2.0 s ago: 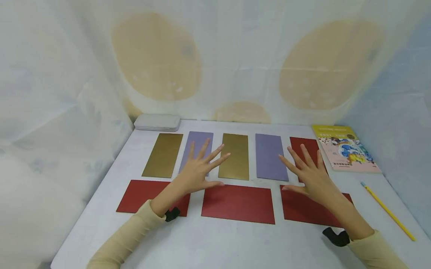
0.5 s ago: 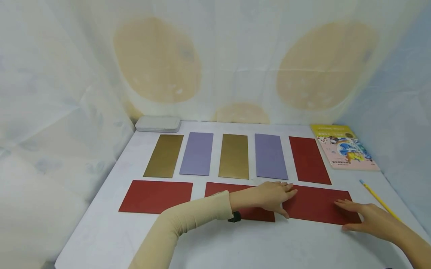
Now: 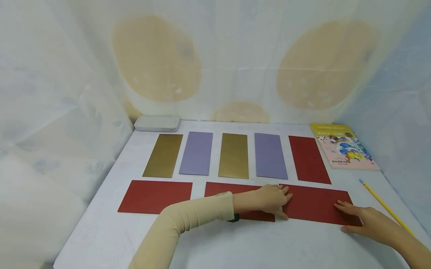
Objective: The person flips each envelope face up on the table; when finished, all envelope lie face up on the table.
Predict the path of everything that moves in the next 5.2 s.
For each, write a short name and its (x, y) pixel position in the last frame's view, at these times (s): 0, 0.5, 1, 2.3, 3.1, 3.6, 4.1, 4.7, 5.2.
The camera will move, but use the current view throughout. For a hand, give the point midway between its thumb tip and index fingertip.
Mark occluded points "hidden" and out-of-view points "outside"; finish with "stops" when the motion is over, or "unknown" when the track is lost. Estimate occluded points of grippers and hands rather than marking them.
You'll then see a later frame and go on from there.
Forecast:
red envelope: (319, 205) (319, 204) (325, 202) (323, 195) (322, 200) (322, 205) (323, 209) stops
left hand: (290, 208) (293, 205) (295, 202) (298, 188) (293, 187) (291, 191) (290, 194) (289, 196) (280, 195)
right hand: (338, 217) (344, 216) (357, 209) (352, 186) (356, 188) (353, 194) (351, 200) (349, 200) (347, 198)

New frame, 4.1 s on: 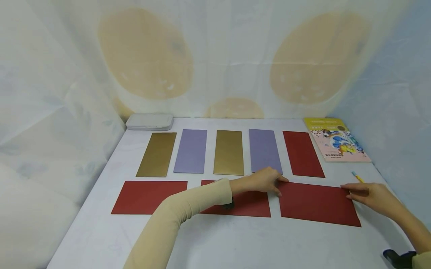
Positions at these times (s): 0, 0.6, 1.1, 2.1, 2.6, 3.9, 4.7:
left hand: (286, 190) (285, 191) (275, 191) (213, 205) (205, 204) (199, 196) (205, 189)
right hand: (344, 193) (343, 194) (340, 192) (279, 197) (265, 209) (269, 197) (269, 189)

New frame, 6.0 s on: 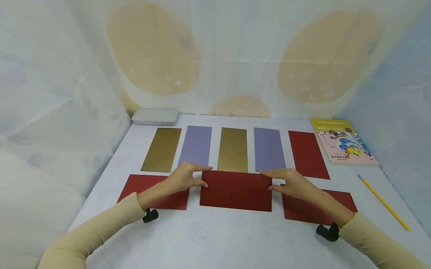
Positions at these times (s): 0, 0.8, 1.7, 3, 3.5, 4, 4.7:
left hand: (211, 179) (213, 184) (211, 190) (184, 185) (159, 187) (136, 196) (130, 195)
right hand: (266, 182) (265, 187) (266, 193) (242, 175) (219, 177) (194, 182) (180, 185)

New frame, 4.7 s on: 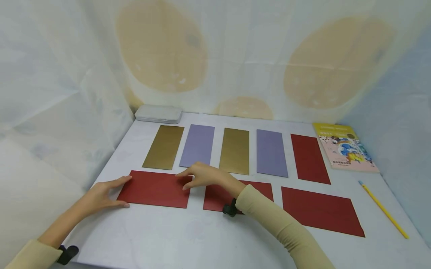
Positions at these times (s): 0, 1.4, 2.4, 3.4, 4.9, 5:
red envelope: (156, 188) (155, 188) (159, 186) (160, 180) (165, 191) (165, 191)
left hand: (131, 191) (129, 187) (129, 182) (134, 171) (143, 180) (143, 180)
right hand: (182, 184) (186, 188) (186, 182) (189, 169) (194, 178) (194, 178)

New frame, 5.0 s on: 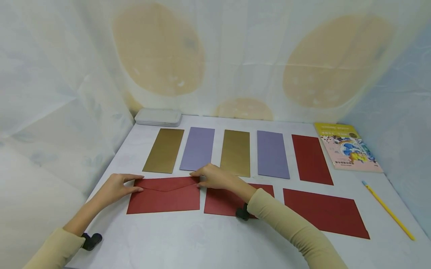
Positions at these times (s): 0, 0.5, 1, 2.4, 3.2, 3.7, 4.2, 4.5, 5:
gold envelope: (164, 150) (164, 150) (164, 150) (164, 150) (163, 149) (164, 148) (170, 146) stops
left hand: (143, 184) (145, 190) (147, 188) (158, 165) (157, 164) (158, 166) (162, 165) (166, 164) (166, 164)
right hand: (194, 181) (195, 189) (195, 190) (174, 163) (177, 154) (174, 147) (175, 144) (176, 140) (174, 137)

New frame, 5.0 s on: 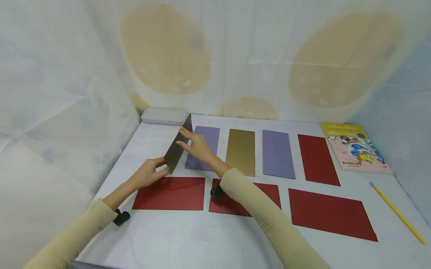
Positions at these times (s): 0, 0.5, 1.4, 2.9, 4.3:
gold envelope: (178, 145) (176, 145) (168, 146) stops
left hand: (172, 163) (167, 155) (153, 157) (153, 163) (190, 167)
right hand: (179, 136) (177, 137) (173, 166) (176, 163) (210, 156)

